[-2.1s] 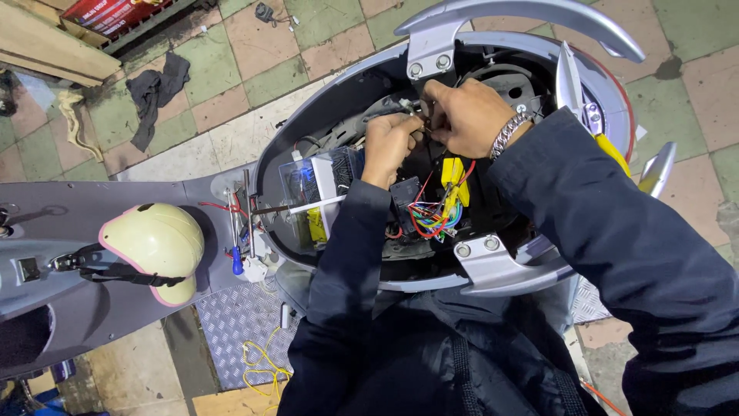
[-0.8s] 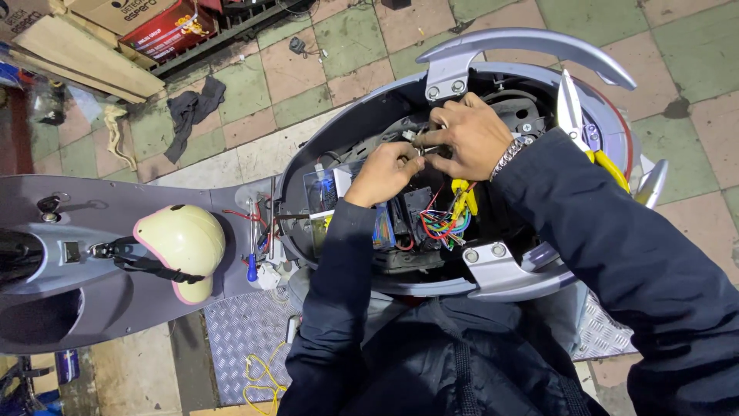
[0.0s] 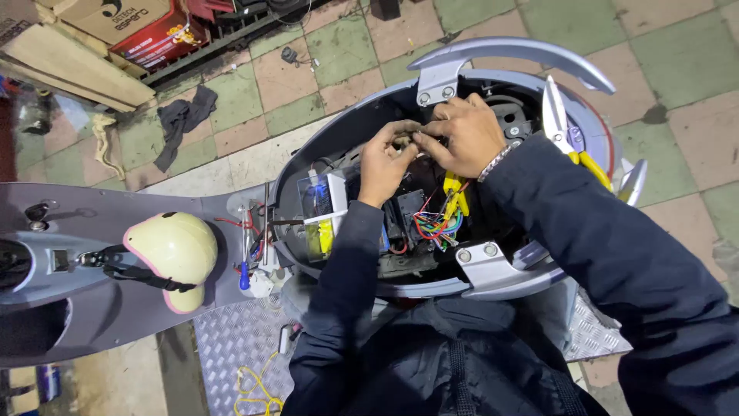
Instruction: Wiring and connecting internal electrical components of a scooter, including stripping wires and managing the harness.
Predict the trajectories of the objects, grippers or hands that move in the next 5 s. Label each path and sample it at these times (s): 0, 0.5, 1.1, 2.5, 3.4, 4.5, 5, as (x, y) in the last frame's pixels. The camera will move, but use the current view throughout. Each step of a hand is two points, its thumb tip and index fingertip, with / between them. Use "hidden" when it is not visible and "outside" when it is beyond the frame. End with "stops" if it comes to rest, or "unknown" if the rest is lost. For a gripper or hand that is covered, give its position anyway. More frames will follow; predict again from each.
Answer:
large scissors with red and yellow handles: (560, 139) (555, 144) (545, 128) (470, 146) (543, 138) stops
short pink wire with white plug: hidden (482, 133) (482, 133) (482, 133) hidden (458, 122) (450, 133)
harness wires with small white connectors: (412, 138) (428, 141) (426, 144) (429, 150) (413, 146) (410, 153) hidden
left hand: (417, 143)/(418, 125) (424, 136)/(423, 126) (424, 136)/(425, 130) (435, 137)/(431, 129) (402, 139)/(404, 136) (407, 142)/(408, 137) (452, 136)/(451, 129)
right hand: (417, 139)/(423, 135) (542, 195)/(570, 162) (554, 191)/(563, 117) (481, 174)/(485, 141) (463, 156)/(454, 149) (474, 133)/(468, 134) (454, 146)/(467, 127)

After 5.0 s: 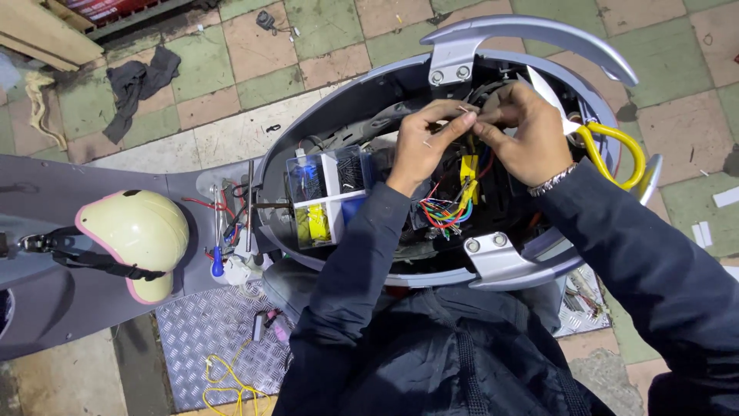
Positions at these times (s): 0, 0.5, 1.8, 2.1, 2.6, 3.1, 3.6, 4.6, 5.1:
large scissors with red and yellow handles: (569, 127) (560, 126) (505, 134) (505, 135) (506, 135) (503, 134) (502, 137) (499, 138) (505, 146)
short pink wire with white plug: (471, 114) (468, 137) (457, 142) (457, 142) (457, 144) (453, 145) (453, 146) (447, 145) (441, 149)
left hand: (474, 118)/(473, 110) (463, 116)/(472, 105) (461, 122)/(464, 118) (458, 122)/(463, 119) (465, 125)/(463, 117) (456, 123)/(458, 119) stops
right hand: (474, 129)/(489, 109) (572, 175)/(601, 109) (493, 156)/(522, 133) (504, 155)/(525, 138) (509, 164)/(516, 132) (503, 164)/(513, 131) (501, 165)/(511, 133) (500, 166)/(508, 133) (485, 165)/(491, 156)

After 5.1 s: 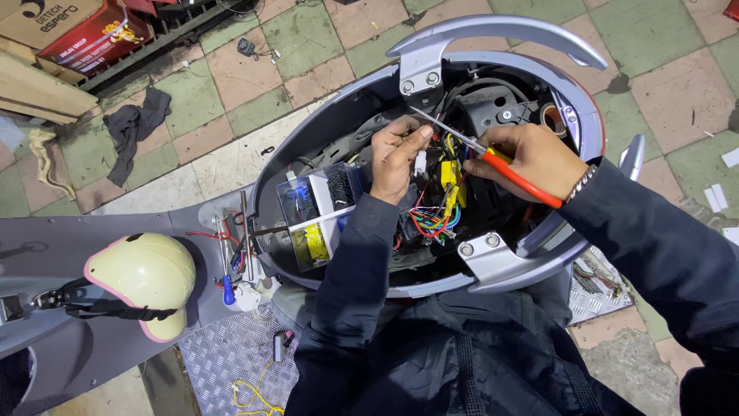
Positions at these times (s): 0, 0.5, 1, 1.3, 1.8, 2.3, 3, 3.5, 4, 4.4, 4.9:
large scissors with red and yellow handles: (480, 149) (484, 143) (540, 119) (535, 121) (535, 113) stops
short pink wire with white plug: (421, 157) (424, 162) (418, 150) (421, 151) (431, 147) (457, 124) (471, 108) (468, 116) (464, 121) (455, 134) (446, 139)
harness wires with small white connectors: hidden hidden hidden hidden hidden (395, 133) (402, 142) (400, 127) (419, 127) stops
left hand: (430, 128)/(430, 124) (433, 135)/(436, 131) (415, 121)/(418, 119) (418, 122)/(418, 118) (419, 120)/(416, 116) (385, 155)/(396, 125) (407, 140)/(401, 131) (403, 134)/(403, 113) (424, 127)/(427, 130) (423, 132)/(421, 134) (416, 128)/(425, 138)
right hand: (466, 169)/(472, 158) (472, 157)/(484, 176) (534, 155)/(563, 109) (537, 167)/(553, 109) (418, 149)/(418, 136) (445, 115)/(445, 116) (456, 91)/(459, 102) (450, 105)/(454, 115) (447, 111)/(452, 117) (435, 127)/(435, 133) (432, 132)/(434, 134)

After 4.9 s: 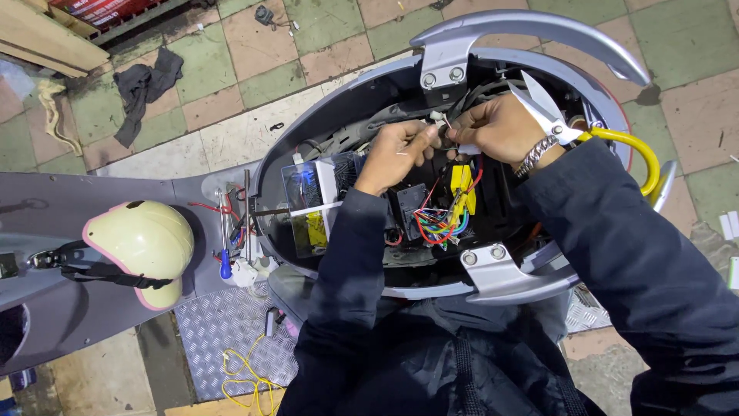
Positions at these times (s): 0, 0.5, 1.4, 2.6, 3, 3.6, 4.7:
short pink wire with white plug: (462, 143) (461, 144) (462, 153) (464, 158) (469, 147) (467, 155) (440, 152)
harness wires with small white connectors: (439, 129) (442, 129) (443, 129) (437, 130) (445, 130) (439, 131) (409, 147)
left hand: (431, 129)/(439, 139) (444, 137)/(446, 132) (439, 132)/(438, 142) (345, 112)/(345, 111) (448, 146)/(447, 125) (439, 130)/(438, 120) (299, 178)/(304, 178)
right hand: (448, 134)/(449, 137) (448, 136)/(449, 135) (448, 147)/(448, 144) (455, 150)/(458, 148) (452, 137)/(454, 133) (439, 141)/(440, 130) (442, 155)/(446, 151)

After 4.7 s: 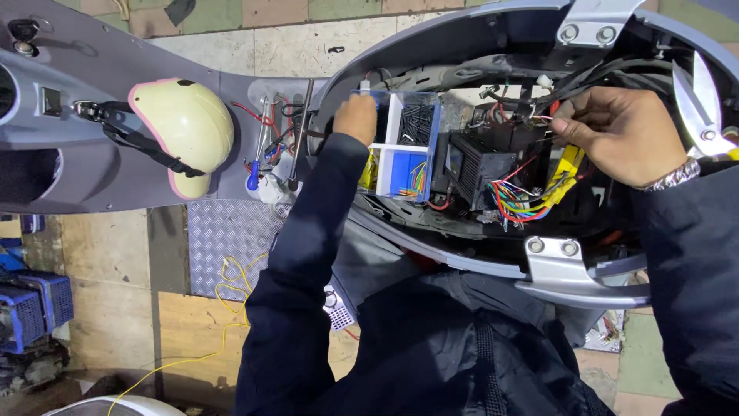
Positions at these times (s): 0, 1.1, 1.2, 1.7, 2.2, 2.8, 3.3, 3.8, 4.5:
short pink wire with white plug: (552, 122) (556, 112) (559, 111) (561, 112) (562, 112) (559, 110) (564, 118) (569, 119) (601, 127)
harness wires with small white connectors: (517, 106) (536, 103) (539, 103) (539, 103) (540, 104) (541, 102) (543, 107) (556, 104) (569, 104)
left hand: (363, 108)/(367, 110) (530, 88)/(526, 71) (531, 87)/(526, 78) (529, 91)/(528, 82) (530, 93)/(527, 83) (536, 95)/(531, 78) (543, 100)/(537, 83) (565, 110)/(563, 84) (579, 114)/(571, 99)
right hand: (553, 127)/(560, 123) (558, 117)/(560, 117) (559, 116)/(559, 114) (556, 115)/(554, 114) (557, 116)/(555, 119) (556, 116)/(556, 121) (560, 138)/(562, 96) (556, 133)/(560, 110) (596, 149)/(595, 108)

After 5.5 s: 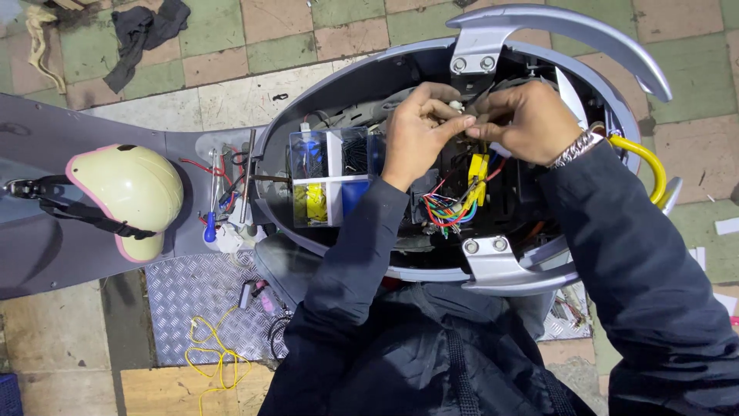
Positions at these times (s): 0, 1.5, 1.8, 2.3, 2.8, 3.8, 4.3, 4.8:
short pink wire with white plug: (493, 141) (491, 119) (491, 120) (490, 122) (489, 125) (488, 124) (483, 125) (483, 120)
harness wires with small white connectors: (464, 113) (482, 128) (483, 129) (482, 130) (481, 132) (482, 131) (477, 131) (476, 127)
left hand: (472, 120)/(461, 93) (488, 125)/(483, 114) (486, 124)/(487, 113) (489, 126)/(488, 114) (485, 123)/(487, 118) (480, 123)/(483, 117) stops
right hand: (467, 136)/(471, 117) (492, 122)/(499, 114) (491, 123)/(496, 117) (491, 118)/(497, 117) (491, 119)/(493, 121) (497, 128)/(500, 111) (489, 126)/(488, 120) (487, 123)/(487, 116)

